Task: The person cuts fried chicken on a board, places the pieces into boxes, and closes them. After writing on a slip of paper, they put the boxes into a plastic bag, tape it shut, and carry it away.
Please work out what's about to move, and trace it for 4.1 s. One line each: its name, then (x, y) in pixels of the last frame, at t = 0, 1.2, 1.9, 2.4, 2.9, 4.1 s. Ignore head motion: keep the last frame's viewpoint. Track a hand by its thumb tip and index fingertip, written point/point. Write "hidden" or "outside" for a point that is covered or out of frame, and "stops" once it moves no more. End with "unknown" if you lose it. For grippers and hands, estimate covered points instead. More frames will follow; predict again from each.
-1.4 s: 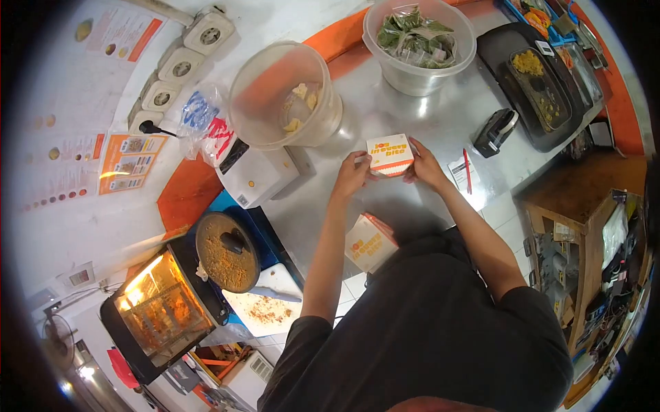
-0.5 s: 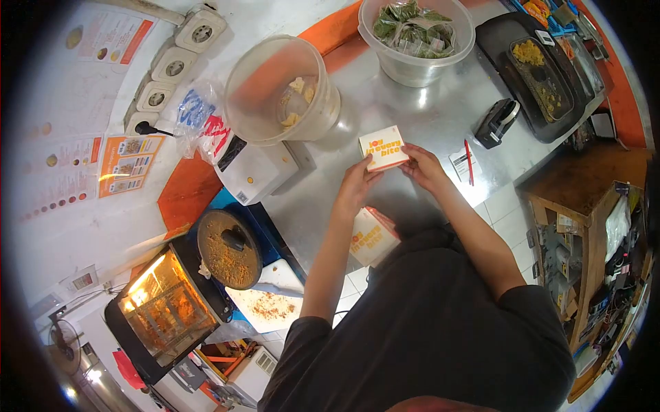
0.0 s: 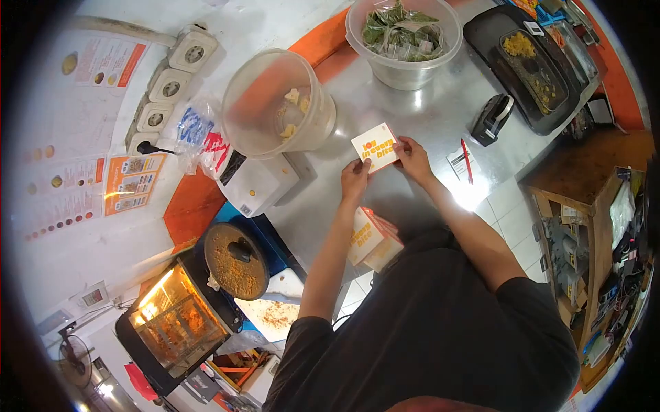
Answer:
white and orange printed food box: (375, 147) (384, 139) (366, 231) (377, 223) (374, 253) (419, 217)
left hand: (369, 160)/(363, 160) (395, 161)/(370, 143) (371, 248)/(372, 211) (388, 235)/(370, 211) (375, 277)/(373, 228) (348, 242)/(335, 222)
right hand: (395, 145)/(395, 144) (480, 136)/(478, 143) (377, 238)/(392, 225) (386, 239)/(390, 231) (403, 247)/(419, 236) (435, 209)/(432, 191)

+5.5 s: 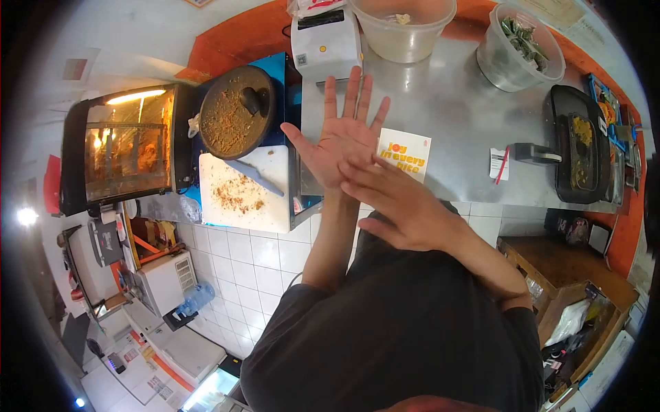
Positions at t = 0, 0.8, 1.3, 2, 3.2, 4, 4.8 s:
white printed paper slip: (499, 164) (502, 162) (502, 169) (409, 155) (411, 154) (405, 154) (401, 160)
red pen: (502, 166) (502, 166) (490, 157) (462, 120) stops
left hand: (282, 125)/(336, 75) (365, 149)/(389, 152) (362, 142)/(360, 137) (403, 161)/(405, 142) (405, 161)/(407, 143) (404, 163)/(404, 143) (376, 154)/(369, 136)
right hand: (370, 215)/(354, 176) (493, 163)/(493, 161) (510, 173)/(513, 172) (467, 154)/(480, 143) (524, 156)/(519, 157) (427, 164)/(428, 164) (441, 153)/(434, 147)

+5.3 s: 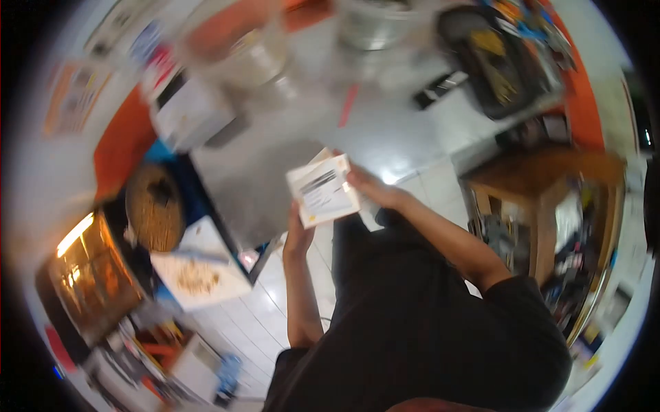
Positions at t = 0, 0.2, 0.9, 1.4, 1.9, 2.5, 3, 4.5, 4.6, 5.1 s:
white and orange printed food box: (324, 190) (412, 190) (560, 266) (563, 268) stops
white and orange printed food box: (322, 158) (390, 165) (542, 261) stops
white printed paper slip: (323, 190) (408, 188) (560, 266) (564, 268) stops
clear plastic bag: hidden hidden hidden hidden (564, 223) (607, 284) (591, 296) (576, 270) (575, 260) (553, 239)
left hand: (291, 199)/(312, 186) (373, 183)/(385, 177) (564, 254)/(556, 259) (571, 233)/(571, 235) (567, 221)/(566, 219) (612, 280)/(614, 277) (600, 280)/(603, 271) (590, 283)/(596, 274) (587, 272)/(591, 269) (552, 224)/(562, 216)
right hand: (348, 175)/(340, 153) (442, 186)/(426, 164) (559, 276)/(553, 265) (556, 282)/(550, 274) (534, 305)/(528, 298) (580, 286)/(581, 277) (586, 311)/(588, 308) (561, 259)/(564, 250) (559, 256)/(562, 248) (566, 268)/(577, 258)

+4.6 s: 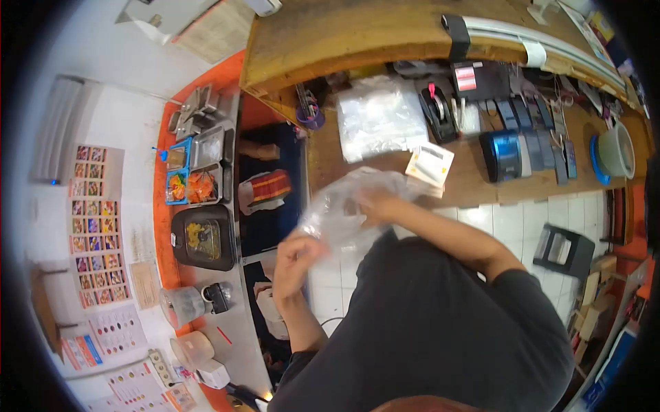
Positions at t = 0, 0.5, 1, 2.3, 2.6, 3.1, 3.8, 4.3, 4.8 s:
white and orange printed food box: (430, 165) (420, 165) (329, 204) (349, 188) (349, 188) (349, 188) hidden hidden hidden
white and orange printed food box: (428, 186) (428, 186) (428, 186) (331, 208) (335, 207) (330, 201) stops
white and orange printed food box: hidden hidden (374, 173) (374, 173) (374, 173) (404, 169) (348, 192) (353, 188) (353, 188)
small orange, yellow and green box: hidden hidden (373, 164) (373, 164) (373, 164) (373, 164) (373, 164) (421, 168) (357, 153)
white printed paper slip: (431, 163) (421, 165) (331, 204) (347, 187) (347, 187) (347, 187) hidden hidden hidden
clear plastic bag: (351, 209) (350, 208) (356, 195) (341, 195) (336, 197) (337, 197) (337, 195) stops
left hand: (318, 245)/(320, 223) (316, 223)/(315, 192) (323, 215)/(321, 180) (313, 221)/(306, 186) (310, 221)/(300, 188) (311, 218)/(302, 183) (308, 217)/(303, 184) (309, 214)/(304, 179) (311, 213)/(305, 179)
right hand: (361, 220)/(360, 200) (413, 180)/(406, 138) (343, 223)/(325, 196) (333, 221)/(318, 199) (340, 221)/(326, 201) (417, 183)/(412, 156) (360, 205)/(340, 187) (419, 174)/(427, 157) (374, 159)/(370, 135)

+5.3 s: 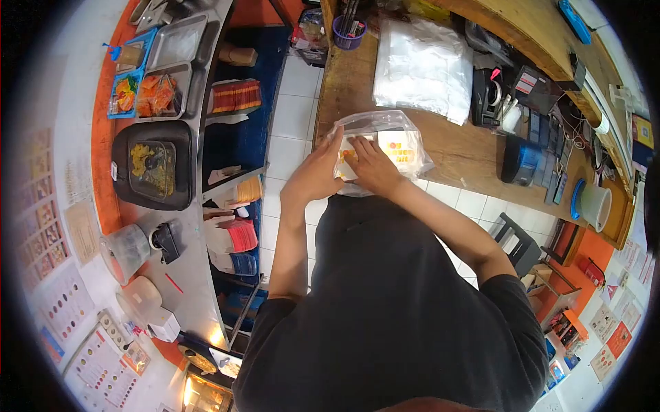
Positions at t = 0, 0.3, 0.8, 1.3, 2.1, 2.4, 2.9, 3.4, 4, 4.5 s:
white and orange printed food box: (399, 150) (399, 150) (407, 152) (415, 141) stops
clear plastic bag: (379, 152) (383, 155) (399, 156) (386, 152) (398, 150) (411, 144) (459, 140) (457, 141) (451, 141) (448, 144)
left hand: (336, 178)/(337, 126) (331, 173)/(338, 128) (353, 159)/(359, 135) (377, 162)/(374, 132) (408, 165)/(400, 132) (420, 150)/(419, 134) (467, 144)/(467, 133) (461, 155)/(455, 138) (454, 152)/(447, 140) (445, 155)/(440, 139)
right hand: (357, 176)/(349, 154) (366, 178)/(350, 138) (450, 196)/(463, 182) (392, 170)/(401, 134) (425, 175)/(414, 154) (508, 123)/(510, 120) (516, 123)/(520, 121) (530, 120)/(528, 118) (475, 149)/(471, 143) (453, 151)/(449, 148)

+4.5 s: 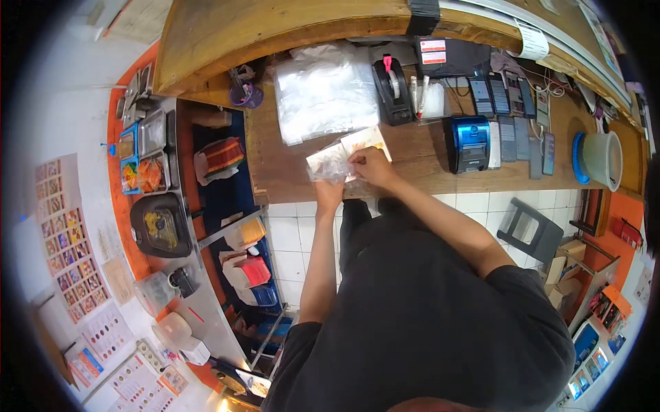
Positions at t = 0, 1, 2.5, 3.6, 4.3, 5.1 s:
left hand: (345, 173)/(335, 160) (343, 178)/(340, 171) (349, 180)/(342, 175) (349, 179)/(344, 175) (352, 180)/(350, 176) (324, 194)/(331, 207)
right hand: (354, 166)/(350, 164) (349, 176)/(344, 172) (361, 178)/(364, 175) (362, 176)/(364, 175) (361, 176)/(359, 172) (433, 77)/(438, 65)

